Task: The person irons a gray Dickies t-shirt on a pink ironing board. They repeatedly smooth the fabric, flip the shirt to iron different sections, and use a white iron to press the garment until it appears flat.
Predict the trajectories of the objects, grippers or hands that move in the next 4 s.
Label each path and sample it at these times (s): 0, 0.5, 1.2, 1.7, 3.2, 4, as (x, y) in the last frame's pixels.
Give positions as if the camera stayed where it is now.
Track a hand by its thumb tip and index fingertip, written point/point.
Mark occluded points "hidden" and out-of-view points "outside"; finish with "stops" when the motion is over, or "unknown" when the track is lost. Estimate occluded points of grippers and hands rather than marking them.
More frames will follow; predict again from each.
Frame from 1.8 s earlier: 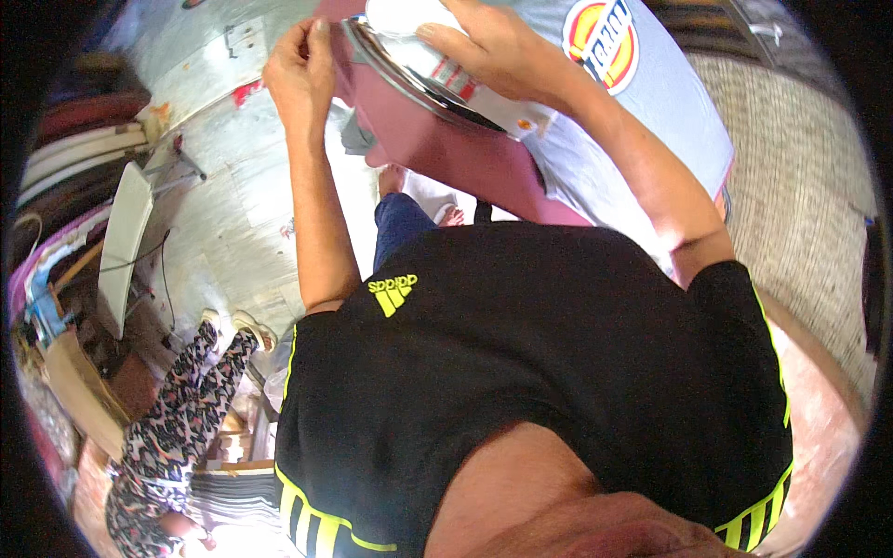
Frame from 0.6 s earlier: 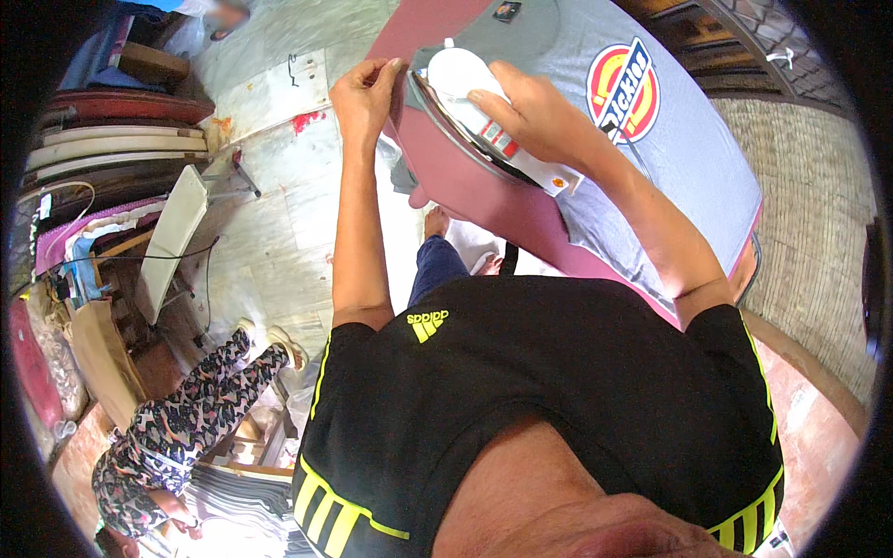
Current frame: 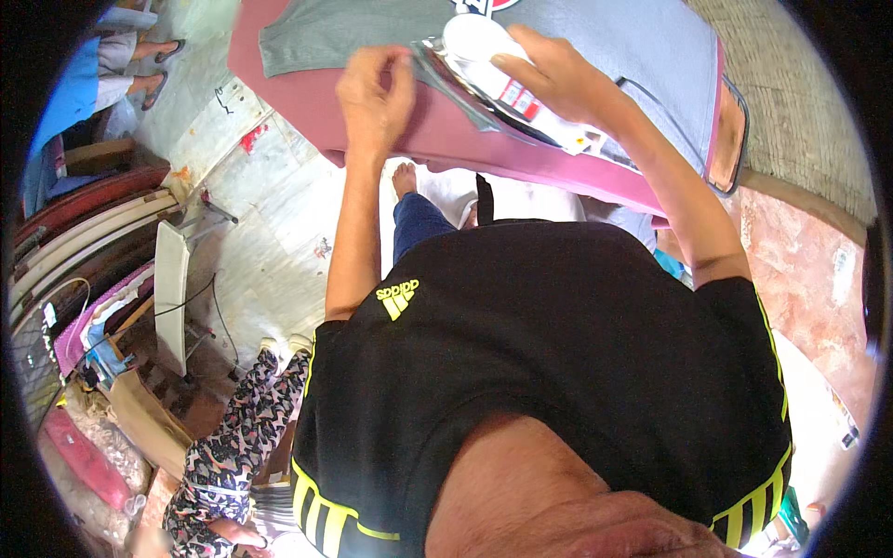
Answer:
white clothes iron: (505, 89) (532, 117) (539, 115) (413, 53) (389, 45) (573, 94)
left hand: (405, 62)/(401, 53) (462, 128)/(464, 117) (358, 45)/(340, 28) (292, 38)/(273, 53) (511, 31)/(476, 8) (480, 36)/(466, 7)
right hand: (497, 61)/(508, 53) (521, 86)/(537, 85) (539, 103)/(549, 93) (389, 36)/(417, 31) (419, 58)/(405, 41) (583, 91)/(590, 84)

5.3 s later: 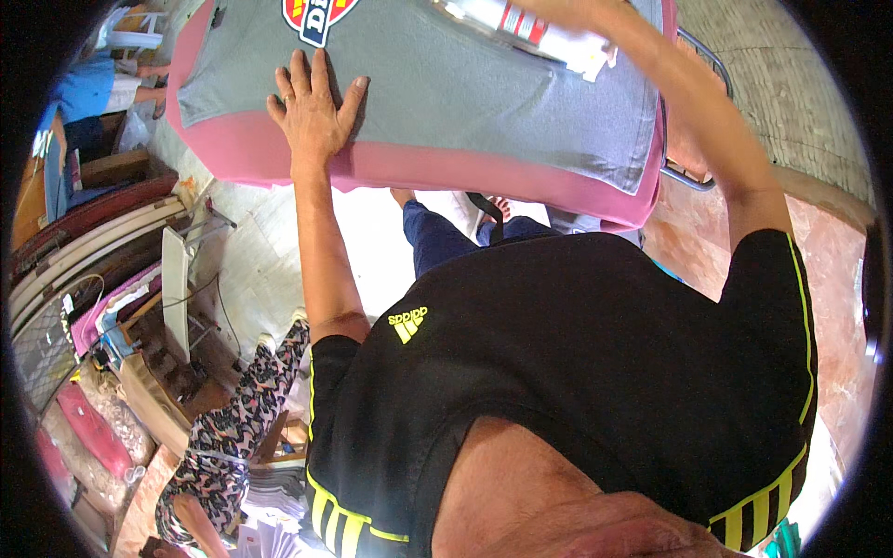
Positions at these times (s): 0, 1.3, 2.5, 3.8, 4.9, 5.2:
white clothes iron: (530, 25) (633, 132) (707, 122) stops
gray sleeveless Dickies t-shirt: (426, 56) (426, 56) (426, 56) (435, 28) (417, 44) (404, 36)
left hand: (364, 83)/(320, 51) (348, 100)/(310, 73) (592, 175)/(601, 146) (627, 130)/(637, 123) (187, 119)/(167, 123) (178, 118)/(182, 126)
right hand: outside (650, 132)/(652, 113) (719, 81)/(712, 95) outside (634, 168)/(664, 147) (656, 170)/(677, 155)

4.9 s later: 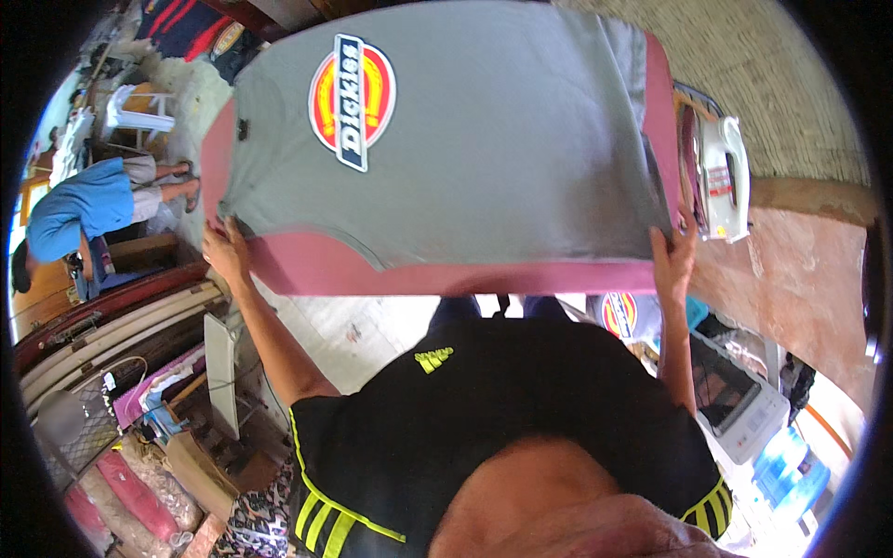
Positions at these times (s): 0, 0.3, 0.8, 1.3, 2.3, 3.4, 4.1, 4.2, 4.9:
white clothes iron: (716, 174) (716, 174) (716, 174) (716, 174) (716, 174) (716, 174) (711, 182) (707, 189) (655, 251)
gray sleeveless Dickies t-shirt: (446, 133) (434, 127) (472, 182) (463, 175) (461, 182) (492, 169) stops
left hand: (230, 212)/(209, 214) (220, 210)/(226, 218) (222, 270)/(226, 280) (244, 258)/(232, 260) (249, 111)/(239, 105) (631, 87)/(639, 60) (626, 86)/(633, 54) (633, 87)/(641, 56) (640, 87)/(642, 54)
right hand: (658, 231)/(682, 205) (678, 230)/(694, 211) (683, 291)/(701, 270) (664, 292)/(689, 266) (389, 37)/(391, 32) (621, 104)/(628, 82) (726, 178)/(742, 170) (723, 159)/(735, 156) (669, 251)/(686, 239)

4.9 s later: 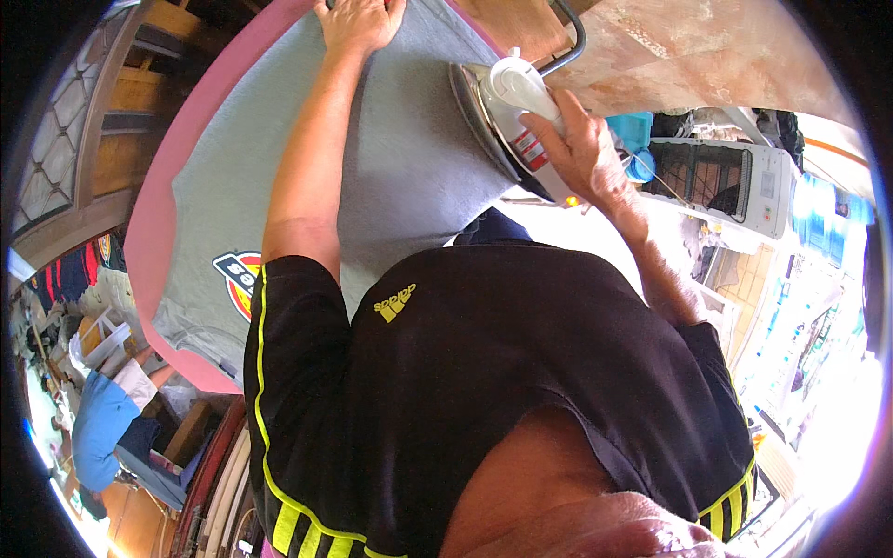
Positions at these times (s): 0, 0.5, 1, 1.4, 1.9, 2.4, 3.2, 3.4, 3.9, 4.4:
white clothes iron: (519, 128) (438, 8) outside outside (439, 23) (426, 11) (414, 24) outside (398, 9) (276, 61)
left hand: outside outside outside outside outside (338, 38)/(314, 14) (323, 48)/(297, 26) (329, 38)/(304, 16) (217, 142)/(209, 118) (182, 174)/(179, 171)
right hand: (529, 119)/(541, 91) outside outside outside outside outside outside outside outside (241, 65)/(237, 46)

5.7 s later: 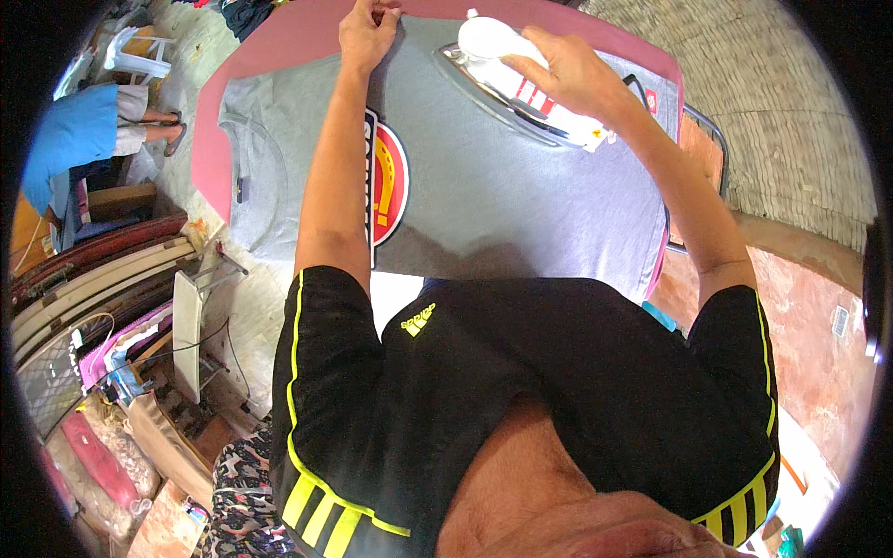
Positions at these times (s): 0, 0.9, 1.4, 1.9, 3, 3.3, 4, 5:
white clothes iron: (523, 86) (613, 133) (637, 112) (656, 177) (661, 230) (618, 178) (506, 47) (277, 68)
left hand: (393, 9)/(391, 3) (396, 6)/outside (429, 9)/outside (580, 104)/(574, 56) (566, 148)/(553, 97) (560, 263)/(553, 219) (248, 83)/(229, 87) (237, 103)/(223, 96)
right hand: (503, 56)/(519, 46) (620, 105)/(637, 99) (651, 68)/(661, 63) (679, 155)/(700, 145) (678, 209)/(685, 201) (621, 148)/(626, 143) (494, 14)/(502, 7) (240, 60)/(262, 37)

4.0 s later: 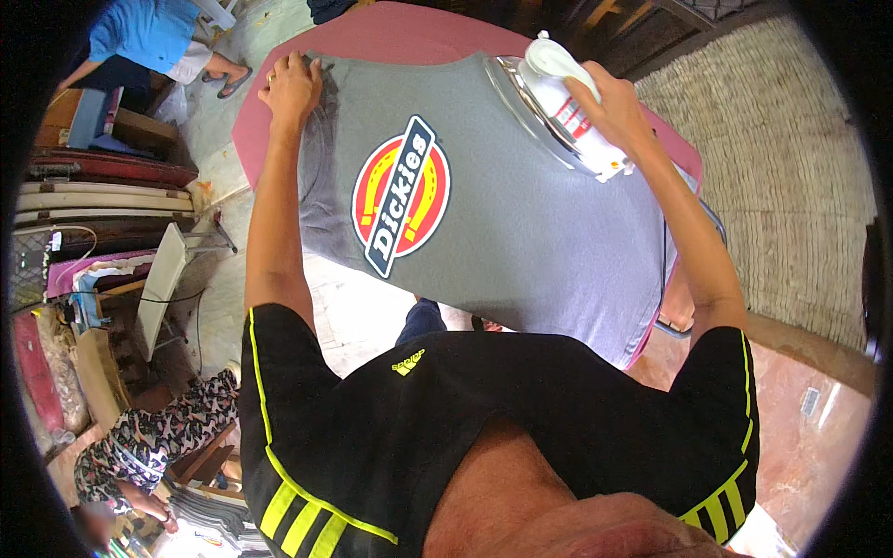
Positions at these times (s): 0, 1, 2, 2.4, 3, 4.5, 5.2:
white clothes iron: (565, 112) (362, 57) (351, 65) (357, 67) (361, 51) (539, 105) (565, 155)
left hand: (322, 61)/(302, 58) (305, 76)/(293, 64) (290, 79)/(284, 86) (292, 79)/(288, 83) (296, 73)/(292, 76) (370, 69)/(327, 48) (374, 70)/(330, 50)
right hand: (566, 81)/(572, 76) (333, 34)/(359, 23) (295, 37)/(319, 22) (320, 41)/(342, 25) (342, 31)/(358, 21) (539, 70)/(554, 65) (563, 120)/(579, 117)

